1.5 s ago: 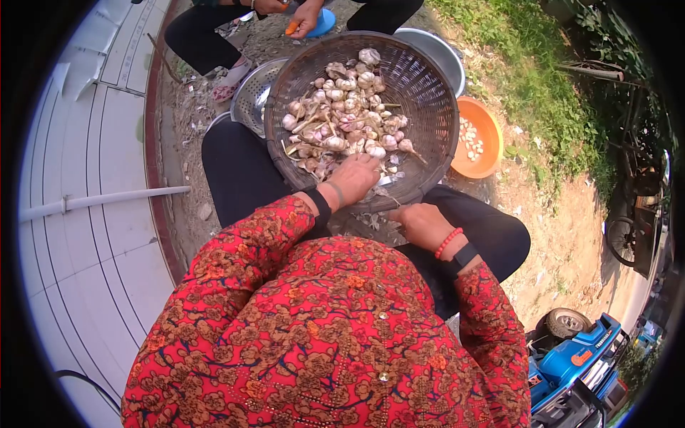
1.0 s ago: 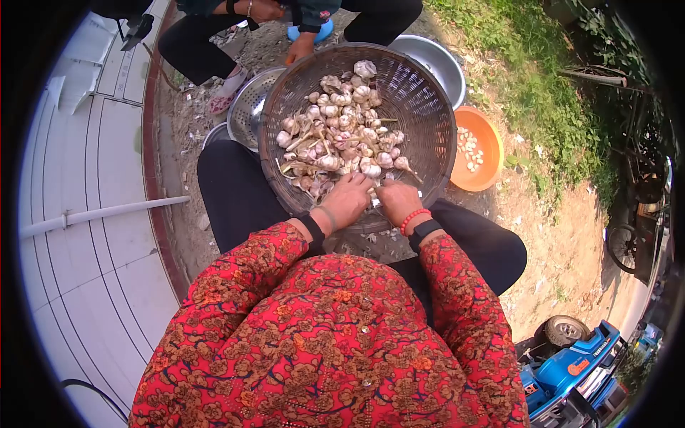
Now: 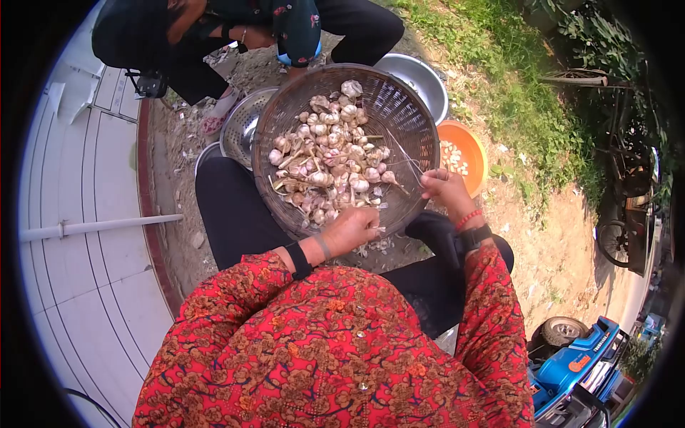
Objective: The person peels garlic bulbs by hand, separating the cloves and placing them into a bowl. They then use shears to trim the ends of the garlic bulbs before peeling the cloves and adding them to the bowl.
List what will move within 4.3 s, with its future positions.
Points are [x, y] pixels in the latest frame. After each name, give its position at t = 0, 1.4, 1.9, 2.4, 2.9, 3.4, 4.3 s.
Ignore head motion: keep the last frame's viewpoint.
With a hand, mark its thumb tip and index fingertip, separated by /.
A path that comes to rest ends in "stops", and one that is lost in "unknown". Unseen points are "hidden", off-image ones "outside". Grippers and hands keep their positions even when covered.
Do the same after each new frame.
knife with a silver blade: [400, 148] [387, 130] stops
small metal shears: [415, 173] [409, 172] [404, 227] [404, 224] [399, 224] [374, 209] [374, 211]
garlic clove: hidden hidden hidden hidden [365, 195] [358, 199] [341, 205]
left hand: [375, 234]/[370, 229] [362, 249]/[364, 245] [357, 210]/[358, 211] [363, 209]/[365, 206] [363, 199]/[367, 199] [360, 210]/[363, 208] [333, 207]/[345, 203]
right hand: [423, 178]/[423, 179] [401, 180]/[407, 160] [401, 234]/[409, 208] [400, 234]/[400, 212] [397, 236]/[394, 218] [362, 220]/[365, 214] [367, 221]/[374, 199]

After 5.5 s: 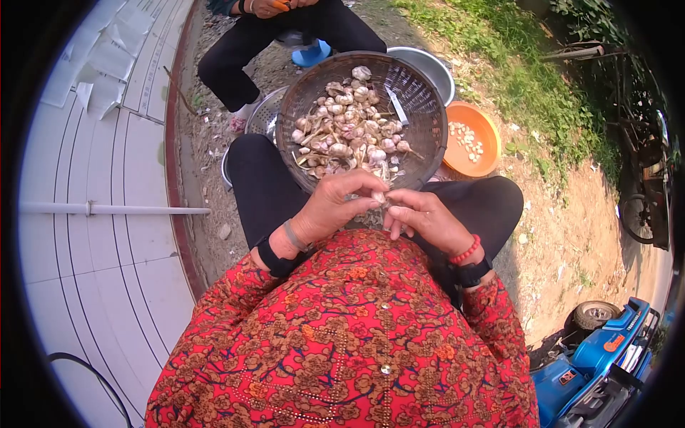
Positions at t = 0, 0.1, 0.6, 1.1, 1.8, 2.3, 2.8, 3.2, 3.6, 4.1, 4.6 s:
small metal shears: [390, 202] [389, 204] [384, 200] [383, 201] [380, 193] [379, 188] [380, 192] [377, 192] [375, 185] [380, 196] [375, 205]
garlic clove: [379, 197] [379, 198] [373, 195] [375, 197] [373, 189] [371, 187] [371, 188] [372, 186] [371, 179] [363, 175] [365, 203]
left hand: [377, 205]/[385, 191] [376, 205]/[385, 189] [373, 196]/[379, 191] [375, 196]/[376, 192] [369, 188]/[374, 182] [368, 187]/[370, 184] [370, 189]/[370, 185] [367, 181]/[371, 175] [363, 175]/[370, 172] [354, 174]/[360, 169] [368, 211]/[364, 203]
right hand: [393, 209]/[378, 201] [393, 210]/[378, 204] [386, 214]/[381, 201] [385, 215]/[382, 204] [387, 201]/[377, 193] [382, 203]/[376, 190] [383, 202]/[377, 198] [384, 199]/[376, 200] [379, 191]/[368, 187] [393, 205]/[392, 193] [378, 216]/[375, 204]

